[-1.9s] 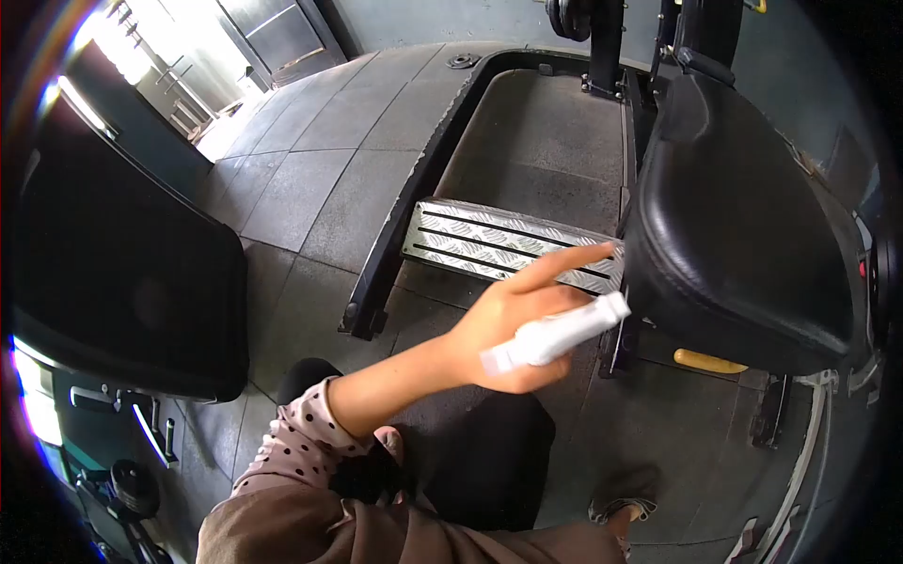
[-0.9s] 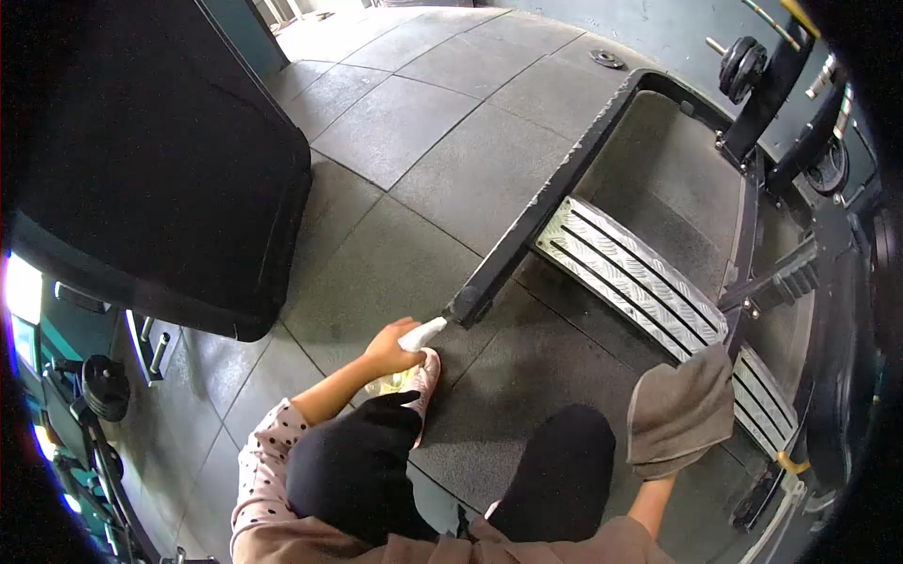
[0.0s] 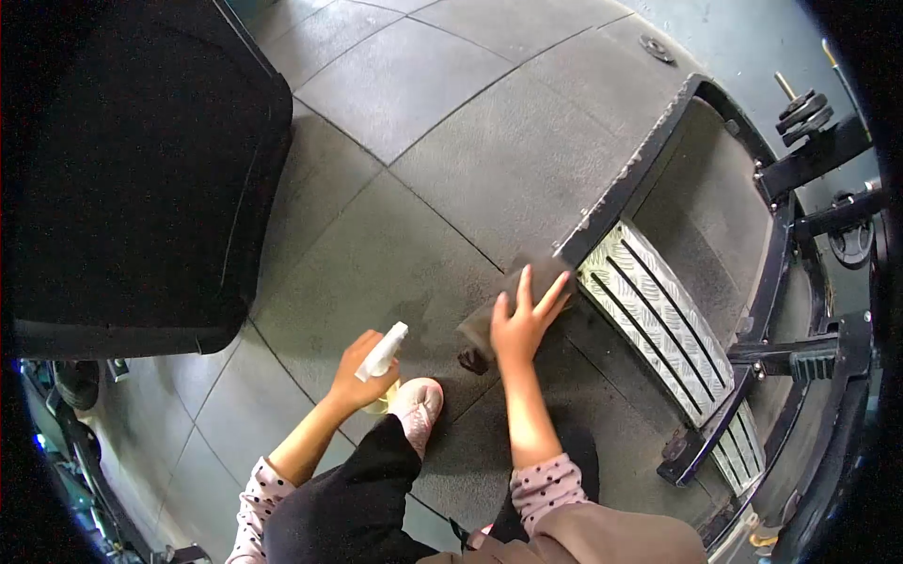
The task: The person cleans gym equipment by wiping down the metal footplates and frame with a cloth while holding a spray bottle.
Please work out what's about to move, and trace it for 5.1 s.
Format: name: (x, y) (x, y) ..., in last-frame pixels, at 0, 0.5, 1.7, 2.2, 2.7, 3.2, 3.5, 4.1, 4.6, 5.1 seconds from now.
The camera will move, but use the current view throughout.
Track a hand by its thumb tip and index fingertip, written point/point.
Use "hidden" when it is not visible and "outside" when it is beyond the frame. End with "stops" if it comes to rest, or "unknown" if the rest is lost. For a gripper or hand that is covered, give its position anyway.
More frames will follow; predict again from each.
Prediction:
spray bottle with white trigger and yellow liquid: (380, 369) (388, 360) (477, 275) (544, 227) (611, 186) (620, 142) (614, 150) (590, 161) (553, 162) (510, 161)
grey-brown cleaning cloth: (516, 303) (567, 251) (560, 275) (592, 240) (588, 242) (587, 247) (587, 247) (588, 245) (582, 244) (521, 314)
left hand: (391, 368)/(394, 351) (402, 360)/(404, 338) (485, 273)/(500, 259) (551, 228)/(561, 221) (614, 195)/(621, 188) (623, 155)/(626, 146) (618, 157)/(623, 152) (587, 165)/(601, 161) (553, 170)/(566, 159) (508, 174)/(532, 166)
right hand: (506, 294)/(530, 263) (551, 247)/(564, 226) (525, 277)/(541, 252) (560, 244)/(576, 224) (557, 243)/(576, 217) (554, 245)/(566, 227) (551, 248)/(562, 236) (554, 247)/(563, 235) (548, 253)/(562, 231) (493, 320)/(524, 304)

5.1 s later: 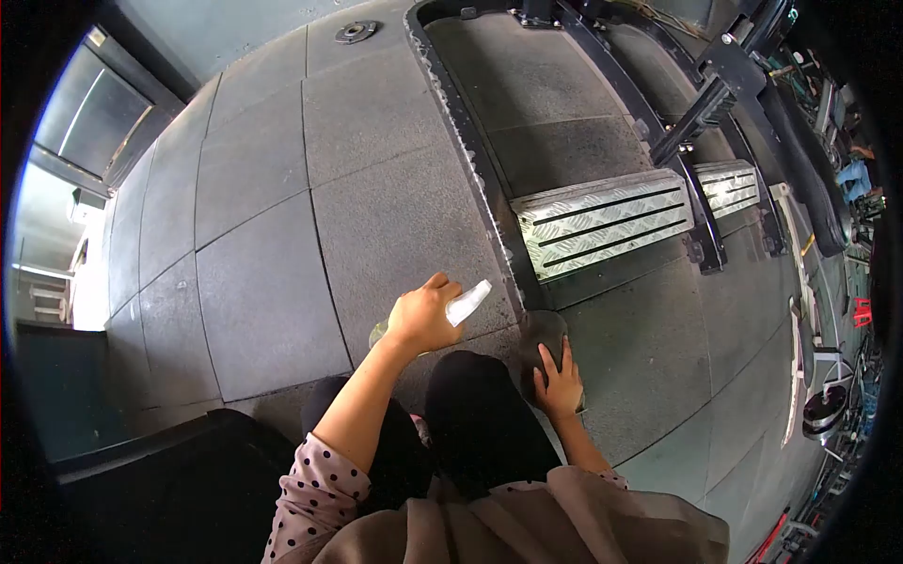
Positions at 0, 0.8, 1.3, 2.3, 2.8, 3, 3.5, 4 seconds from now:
spray bottle with white trigger and yellow liquid: (444, 313) (427, 257) (420, 240) (428, 254) (412, 239) (409, 242) (417, 256) (417, 250)
grey-brown cleaning cloth: (546, 350) (536, 325) (476, 155) (533, 329) (462, 138) (470, 159) (535, 348) (472, 159)
left hand: (457, 324)/(457, 296) (431, 268)/(421, 247) (425, 251)/(415, 230) (428, 266)/(424, 243) (415, 250)/(407, 229) (411, 253)/(403, 233) (420, 268)/(415, 246) (421, 264)/(414, 239)
right hand: (537, 371)/(542, 345) (526, 346)/(525, 317) (467, 167)/(453, 142) (529, 358)/(517, 327) (456, 152)/(444, 128) (469, 179)/(453, 152) (536, 373)/(522, 344) (463, 171)/(452, 147)

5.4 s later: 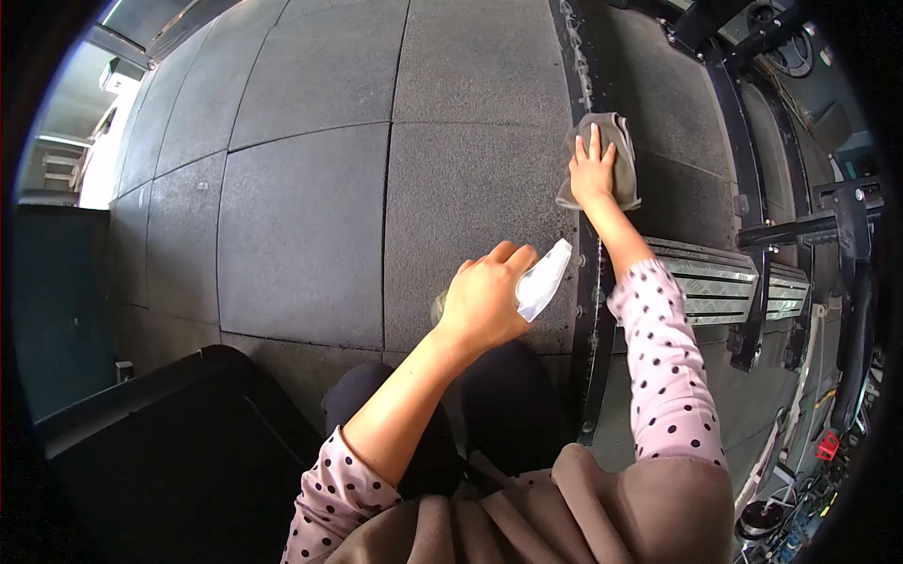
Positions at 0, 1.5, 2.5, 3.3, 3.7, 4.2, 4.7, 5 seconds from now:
spray bottle with white trigger and yellow liquid: (525, 288) (506, 307) (525, 293) (514, 311) (539, 331) (532, 248) (638, 219) (690, 179)
grey-brown cleaning cloth: (600, 159) (605, 312) (596, 349) (597, 391) (605, 329) (620, 229) (616, 245) (615, 251)
left hand: (530, 301)/(528, 262) (519, 317)/(515, 279) (521, 312)/(517, 276) (510, 331)/(505, 303) (531, 346)/(528, 325) (540, 265)/(547, 244) (641, 227)/(651, 206) (690, 201)/(696, 171)
right hand: (573, 172)/(577, 160) (572, 322)/(574, 310) (569, 357)/(572, 349) (569, 410)/(567, 396) (581, 336)/(589, 308) (585, 233)/(595, 199) (586, 266)/(610, 227) (584, 268)/(604, 229)

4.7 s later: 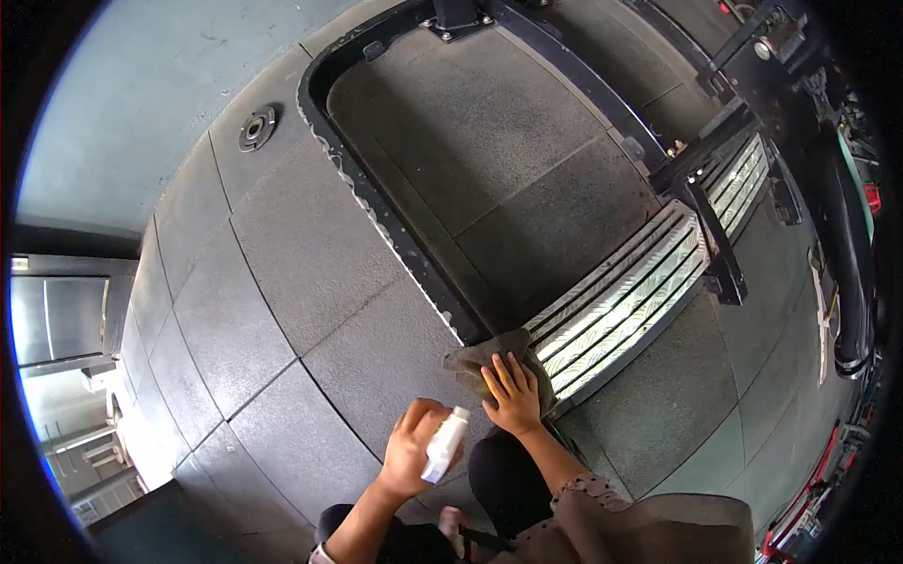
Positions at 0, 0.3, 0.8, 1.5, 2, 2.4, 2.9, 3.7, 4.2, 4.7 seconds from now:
spray bottle with white trigger and yellow liquid: (443, 448) (433, 451) (389, 363) (450, 344) (549, 362) (567, 360) (474, 344) (502, 325) (483, 320) (478, 320)
grey-brown cleaning cloth: (499, 369) (505, 368) (511, 368) (508, 371) (532, 388) (538, 393) (599, 346) (589, 321) (649, 261) (589, 312)
left hand: (456, 441)/(453, 422) (455, 448)/(451, 411) (399, 370)/(409, 344) (457, 361)/(473, 337) (572, 355)/(575, 336) (589, 351)/(594, 331) (490, 362)/(510, 326) (509, 334)/(528, 306) (492, 324)/(505, 296) (484, 323)/(496, 302)
right hand: (486, 400)/(480, 369) (486, 401)/(478, 369) (493, 391)/(476, 368) (492, 400)/(477, 369) (488, 394)/(478, 367) (491, 394)/(474, 369) (641, 354)/(616, 334) (555, 313)/(582, 293) (621, 260)/(634, 243) (570, 318)/(577, 302)

